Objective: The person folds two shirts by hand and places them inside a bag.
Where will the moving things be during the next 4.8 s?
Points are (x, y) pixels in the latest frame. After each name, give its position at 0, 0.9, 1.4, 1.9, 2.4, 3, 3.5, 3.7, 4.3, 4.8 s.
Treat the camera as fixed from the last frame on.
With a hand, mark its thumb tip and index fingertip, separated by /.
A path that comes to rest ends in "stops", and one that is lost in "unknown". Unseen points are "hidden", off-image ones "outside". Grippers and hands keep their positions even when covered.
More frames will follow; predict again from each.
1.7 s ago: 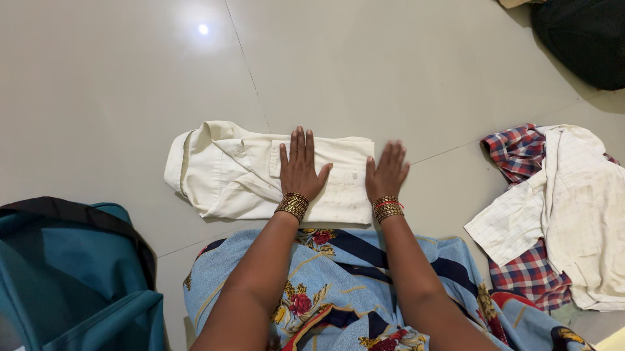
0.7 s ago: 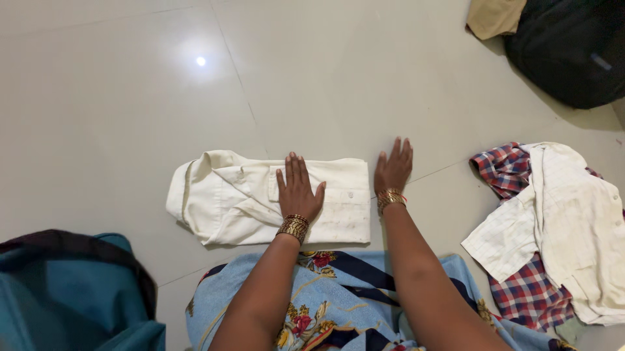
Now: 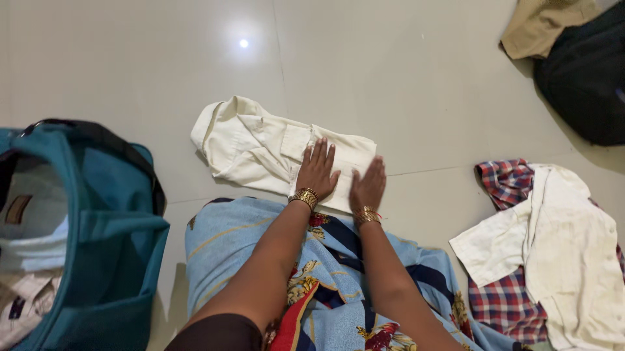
cream collared shirt: (283, 154) (285, 159) (335, 166) (323, 152) (313, 161) (340, 173) (348, 165) (347, 163) (349, 164) (351, 196)
left hand: (339, 171)/(331, 144) (328, 183)/(317, 158) (363, 182)/(362, 164) (315, 189)/(325, 181) (291, 189)/(304, 183) (302, 154)/(296, 150) (347, 162)/(345, 141) (348, 155)/(347, 134) (341, 155)/(332, 130) (319, 166)/(300, 144)
right hand: (354, 172)/(376, 157) (363, 174)/(362, 176) (394, 163)/(394, 157) (292, 154)/(302, 148) (339, 154)/(337, 149) (373, 183)/(375, 182) (350, 162)/(359, 144) (350, 153)/(359, 135) (359, 158)/(377, 142) (428, 216)/(453, 218)

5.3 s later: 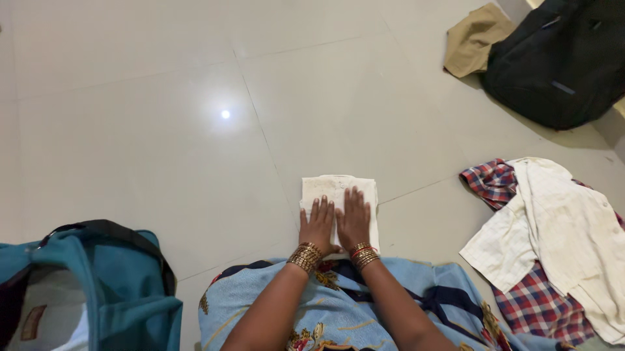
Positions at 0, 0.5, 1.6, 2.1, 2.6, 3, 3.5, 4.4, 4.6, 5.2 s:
cream collared shirt: (339, 210) (333, 189) (335, 186) (334, 184) (338, 178) (338, 176) (338, 173) (370, 185) (380, 176) (365, 137)
left hand: (342, 251)/(328, 200) (338, 227)/(326, 185) (349, 250)/(339, 210) (351, 248)/(341, 210) (349, 253)/(338, 219) (351, 255)/(339, 215) (357, 242)/(343, 207) (347, 208)/(334, 202) (344, 203)/(331, 196) (317, 194)/(304, 190)
right hand: (339, 208)/(351, 188) (330, 183)/(343, 164) (343, 198)/(347, 180) (359, 156)/(374, 141) (317, 208)/(317, 183) (296, 163)/(307, 141) (306, 130)/(314, 113) (368, 223)/(357, 202) (377, 207)/(370, 190) (390, 160)/(383, 150)

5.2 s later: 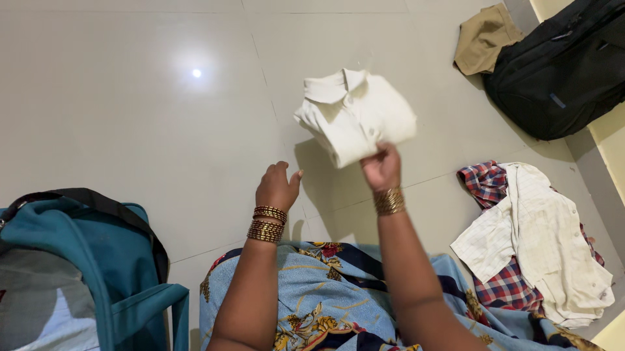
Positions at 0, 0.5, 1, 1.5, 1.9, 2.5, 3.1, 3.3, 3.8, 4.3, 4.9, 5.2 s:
cream collared shirt: (355, 117) (306, 150) (300, 176) (295, 185) (299, 179) (298, 177) (300, 180) (297, 180) (299, 181) (296, 185) (291, 186) (291, 181)
left hand: (300, 173)/(286, 167) (293, 182)/(279, 171) (290, 197)/(277, 197) (271, 170)/(253, 158) (273, 159)/(270, 153) (267, 155)/(265, 143) (266, 175)/(258, 187) (270, 175)/(261, 179) (261, 169)/(262, 181) (268, 178)/(265, 183) (250, 175)/(239, 172) (297, 222)/(295, 216)
right hand: (377, 145)/(370, 133) (314, 213)/(312, 209) (299, 211)/(306, 190) (327, 170)/(330, 163) (334, 163)/(331, 161) (328, 163)/(330, 152) (341, 185)/(339, 186) (336, 188)/(335, 188) (343, 185)/(340, 185) (336, 188)/(329, 187) (331, 192)/(341, 187) (327, 191)/(326, 184)

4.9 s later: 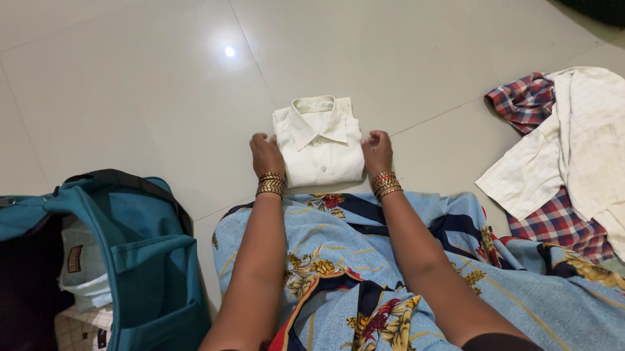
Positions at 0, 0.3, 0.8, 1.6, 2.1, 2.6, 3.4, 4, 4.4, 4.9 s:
cream collared shirt: (318, 141) (315, 136) (318, 132) (319, 137) (328, 155) (328, 168) (327, 158) (337, 164) stops
left hand: (277, 137)/(268, 137) (327, 174)/(325, 169) (331, 168)/(328, 175) (326, 153)/(324, 156) (324, 166)/(310, 148) (317, 171)/(308, 144) (318, 157)/(293, 134) (333, 185)/(310, 166) (354, 204)/(338, 176) (356, 200)/(338, 174)
right hand: (362, 141)/(371, 134) (352, 139)/(350, 133) (332, 142)/(338, 125) (330, 128)/(341, 103) (339, 147)/(350, 127) (334, 164)/(342, 149) (332, 154)/(338, 140) (343, 160)/(349, 147) (344, 161)/(349, 146) (346, 157)/(353, 137)

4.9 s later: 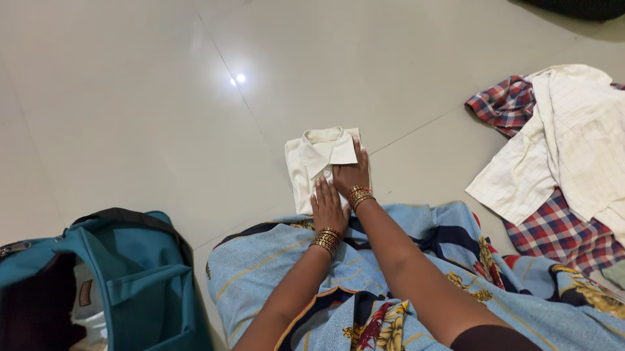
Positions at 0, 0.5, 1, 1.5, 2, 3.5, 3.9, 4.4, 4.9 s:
cream collared shirt: (324, 168) (330, 162) (315, 152) (318, 156) (324, 165) (318, 163) (318, 165) (312, 163) (315, 156)
left hand: (349, 205)/(329, 180) (347, 201)/(329, 176) (331, 167)/(324, 162) (308, 153)/(306, 148) (323, 185)/(310, 139) (324, 194)/(306, 139) (320, 196)/(310, 142) (286, 154)/(282, 152) (327, 191)/(329, 187)
right hand: (335, 163)/(340, 144) (354, 169)/(369, 148) (340, 180)/(343, 162) (316, 164)/(322, 145) (315, 158)/(314, 142) (325, 140)/(323, 120) (346, 157)/(354, 136) (362, 179)/(374, 158) (360, 189)/(372, 166)

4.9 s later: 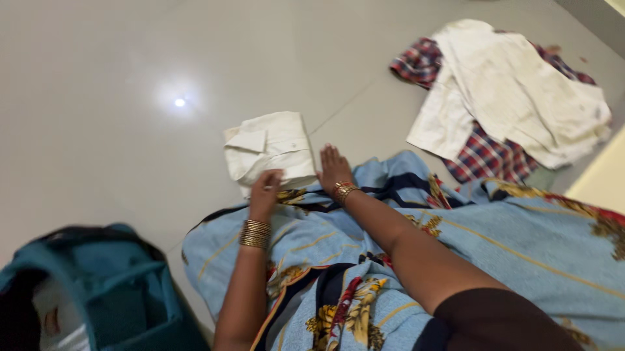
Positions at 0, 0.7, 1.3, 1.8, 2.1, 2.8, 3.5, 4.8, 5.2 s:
cream collared shirt: (270, 150) (267, 150) (278, 148) (305, 149) (295, 153) (279, 168) (324, 175) (388, 58) (356, 97)
teal duffel bag: (96, 292) (96, 292) (96, 292) (96, 292) (96, 292) (96, 292) (96, 292) (224, 148) (309, 174)
left hand: (282, 174)/(284, 171) outside (218, 182)/(233, 177) (219, 190)/(233, 185) (269, 172)/(265, 183) (271, 168)/(261, 157) (177, 225)/(146, 223) (318, 159)/(318, 150) (398, 210)/(399, 199)
right hand: (317, 171)/(323, 148) (317, 173)/(323, 151) (307, 161)/(317, 153) (340, 140)/(347, 134) (318, 138)/(327, 132) (291, 149)/(255, 118) (323, 173)/(316, 159) (425, 61)/(418, 29) (384, 84)/(373, 58)

